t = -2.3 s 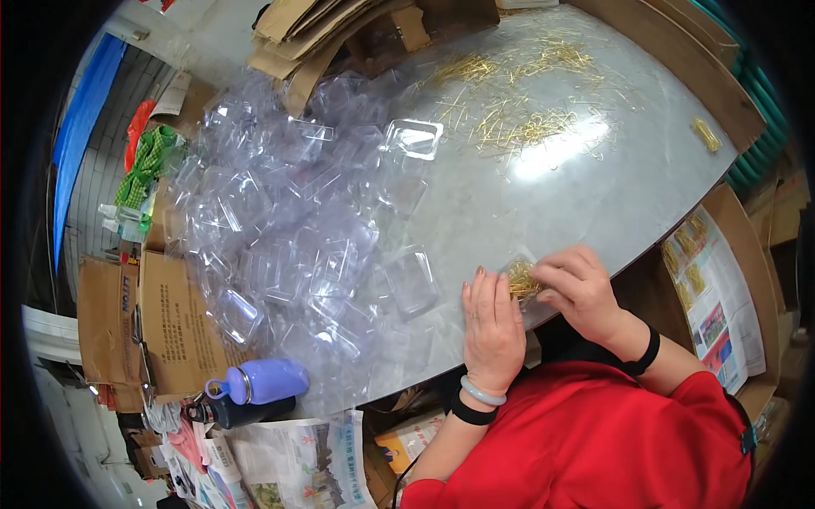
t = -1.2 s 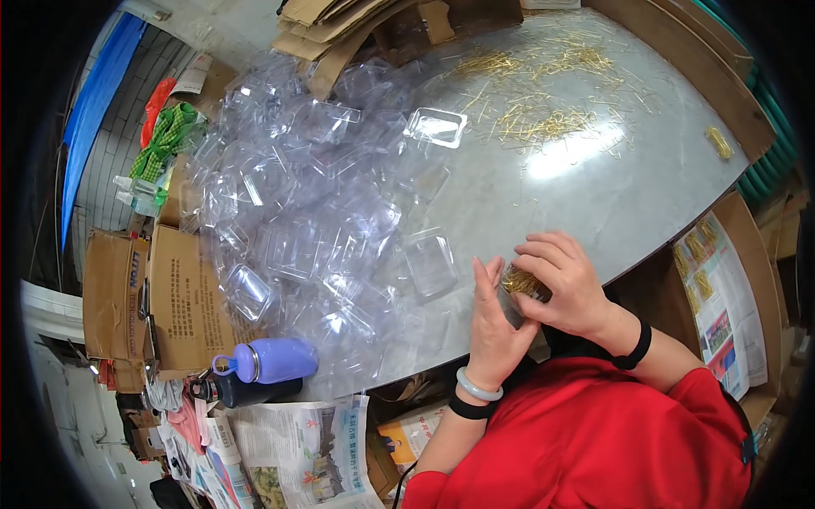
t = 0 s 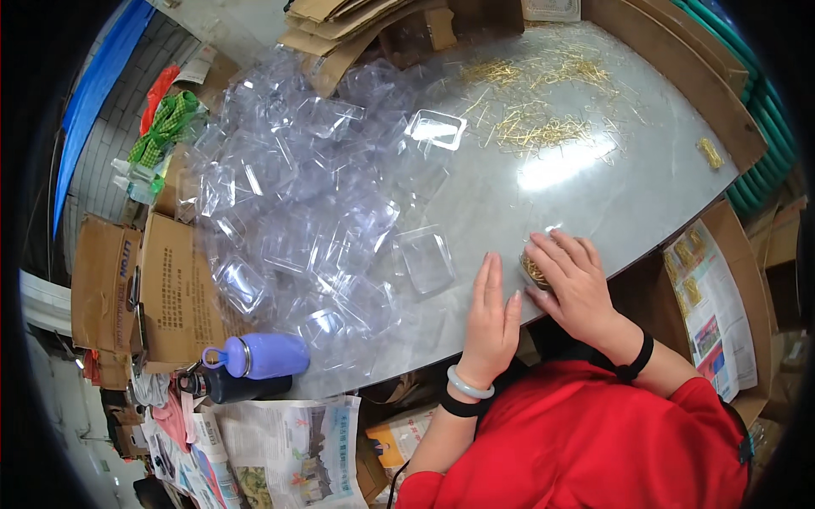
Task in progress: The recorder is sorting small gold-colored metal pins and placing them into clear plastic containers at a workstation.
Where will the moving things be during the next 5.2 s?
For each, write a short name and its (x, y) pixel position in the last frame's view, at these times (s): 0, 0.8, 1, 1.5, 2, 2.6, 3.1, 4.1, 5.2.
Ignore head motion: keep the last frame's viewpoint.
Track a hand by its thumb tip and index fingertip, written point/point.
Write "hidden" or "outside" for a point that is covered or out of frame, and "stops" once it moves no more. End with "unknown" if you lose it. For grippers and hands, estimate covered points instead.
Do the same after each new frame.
clear plastic container of gold pins: (536, 267) (567, 252) (570, 251) (574, 253) (573, 254) (559, 266) (550, 266) (564, 253) (583, 243)
left hand: (515, 295)/(495, 253) (545, 282)/(534, 250) (543, 281)/(538, 250) (550, 291)/(542, 248) (548, 289)/(547, 250) (551, 303)/(505, 236) (554, 304)/(516, 235) (549, 298)/(548, 256) (563, 311)/(525, 245)
right hand: (536, 288)/(531, 249) (567, 275)/(556, 230) (568, 277)/(551, 239) (576, 270)/(576, 253) (574, 275)/(571, 264) (540, 287)/(547, 261) (551, 294)/(552, 283) (556, 307)/(558, 249) (571, 268)/(584, 221)

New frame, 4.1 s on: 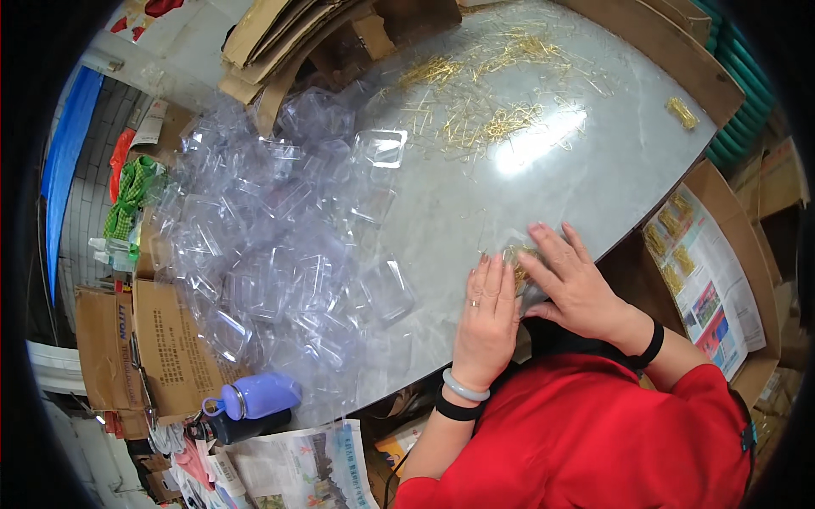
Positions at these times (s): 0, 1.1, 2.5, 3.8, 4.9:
clear plastic container of gold pins: (516, 266) (535, 251) (543, 235) (666, 118) (670, 123)
bunch of gold pins: (495, 123) (495, 123) (495, 123) (495, 123) (510, 192)
left hand: (519, 302)/(510, 261) (534, 316)/(482, 256) (553, 276)/(541, 233) (536, 281)/(509, 233) (533, 300)/(520, 263)
right hand: (529, 310)/(519, 253) (539, 269)/(544, 218) (575, 239)/(572, 225) (661, 133)/(668, 111) (534, 239)/(521, 186)

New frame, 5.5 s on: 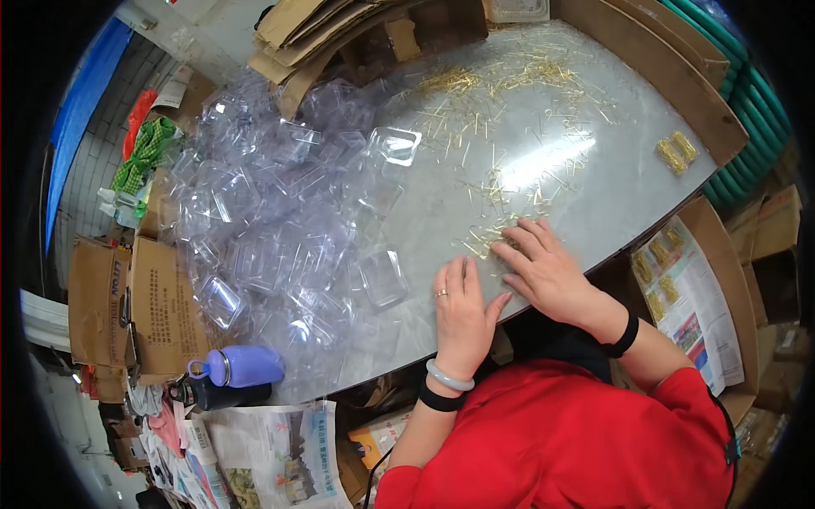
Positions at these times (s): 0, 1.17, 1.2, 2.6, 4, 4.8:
bunch of gold pins: (502, 234) (503, 258) (502, 258) (502, 267) (481, 273) (465, 285)
left hand: (502, 298)/(468, 257) (527, 298)/(479, 248) (527, 298)/(477, 248) (522, 293)/(482, 247) (479, 297)/(465, 250) (459, 315)/(448, 286)
right hand: (508, 276)/(501, 245) (520, 211)/(507, 197) (524, 219)/(511, 205) (545, 244)/(531, 220) (487, 295)/(483, 254) (494, 290)/(470, 273)

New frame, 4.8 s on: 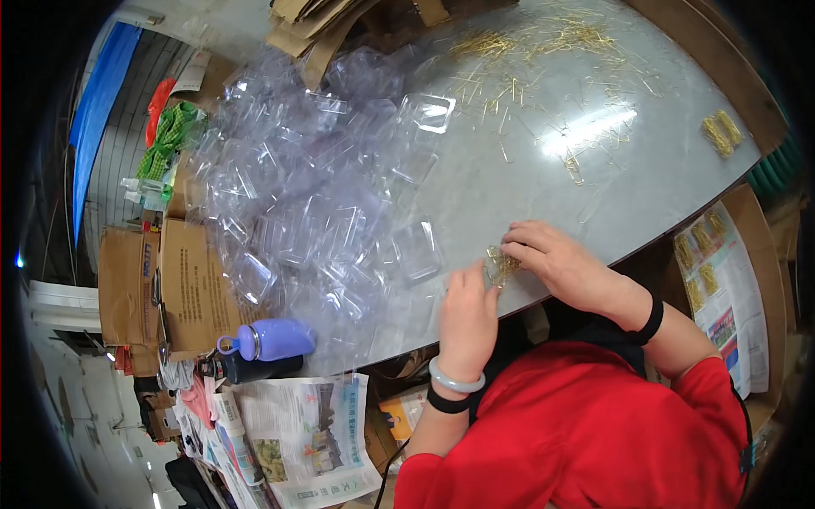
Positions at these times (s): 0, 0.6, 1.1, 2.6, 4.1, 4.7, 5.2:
bunch of gold pins: (500, 262) (516, 265) (543, 255) (546, 258) (525, 265) (532, 259) (555, 244)
left hand: (494, 291)/(483, 260) (514, 287)/(500, 239) (538, 277)/(529, 232) (544, 279)/(535, 234) (510, 288)/(499, 244) (530, 287)/(506, 242) (552, 276)/(539, 223)
right hand: (532, 266)/(507, 247) (531, 281)/(512, 249) (560, 270)/(541, 234) (571, 261)/(562, 240) (557, 264)/(528, 239) (559, 255)/(538, 225) (585, 249)/(568, 211)

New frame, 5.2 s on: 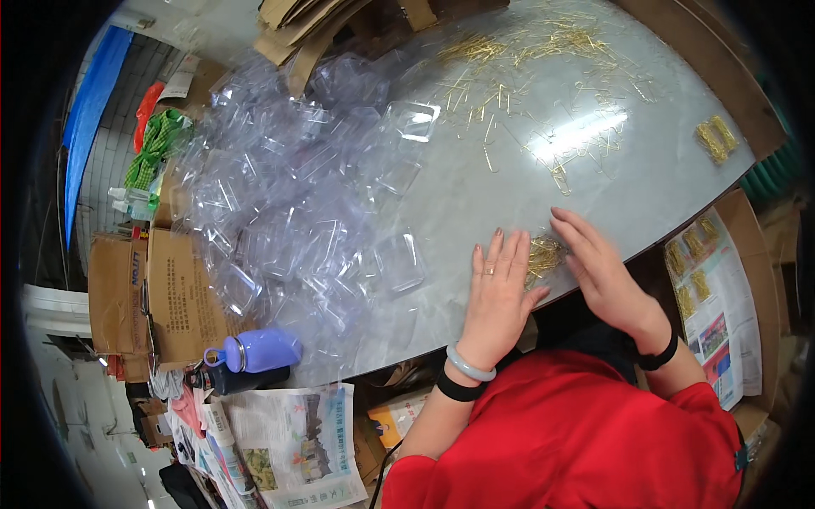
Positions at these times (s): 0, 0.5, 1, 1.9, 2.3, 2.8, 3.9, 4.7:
bunch of gold pins: (541, 256) (539, 261) (532, 259) (522, 255) (520, 252) (517, 259) (497, 310) (512, 289)
clear plastic container: hidden hidden hidden hidden (324, 347) (496, 370) (499, 315) (512, 292)
left hand: (538, 287)/(525, 234) (525, 282)/(527, 244) (519, 279)/(521, 239) (373, 335)/(358, 331) (310, 337)/(303, 344) (475, 349)/(472, 341) (489, 281)/(484, 261) (524, 307)/(504, 271)
right hand: (572, 261)/(555, 222) (548, 280)/(531, 235) (534, 284)/(524, 235) (560, 245)/(545, 225) (557, 244)/(541, 225) (553, 253)/(537, 234) (526, 294)/(505, 281) (542, 274)/(524, 250)

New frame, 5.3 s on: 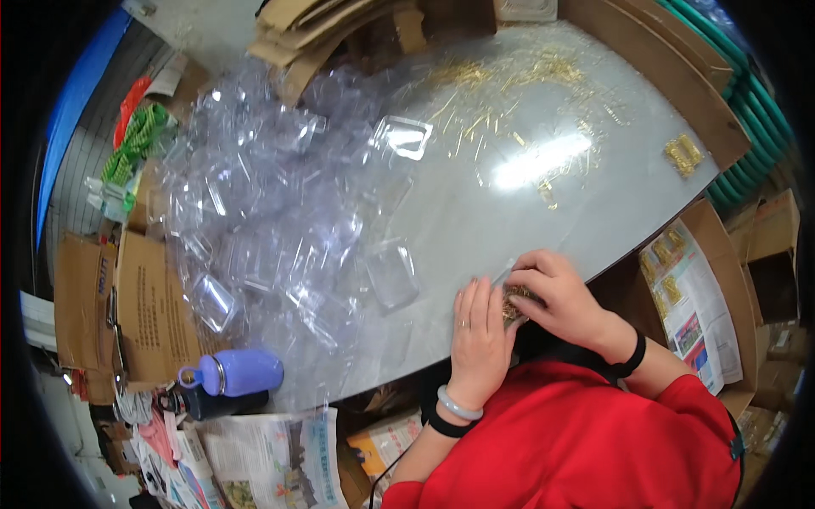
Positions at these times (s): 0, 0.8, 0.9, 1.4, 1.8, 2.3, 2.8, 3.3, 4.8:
bunch of gold pins: (514, 302) (486, 286) (486, 285) (433, 265) stops
clear plastic container: (513, 302) (486, 286) (483, 285) (433, 265) stops
small bunch of gold pins: (554, 174) (539, 176) (522, 194) (522, 242) (503, 252) (503, 260) (518, 272) (509, 267) (505, 273)
left hand: (514, 323)/(495, 286) (479, 315)/(467, 277) (491, 323)/(486, 291) (509, 312)/(487, 279) (524, 298)/(482, 256) (528, 296)/(479, 257) (516, 300)/(473, 263) (518, 313)/(496, 266) (495, 314)/(489, 259)
right hand: (516, 303)/(509, 281) (528, 198)/(521, 151) (521, 215)/(507, 179) (552, 256)/(542, 212) (539, 241)/(521, 227) (524, 268)/(502, 235) (550, 276)/(540, 243) (537, 268)/(536, 245) (526, 295)/(513, 260)

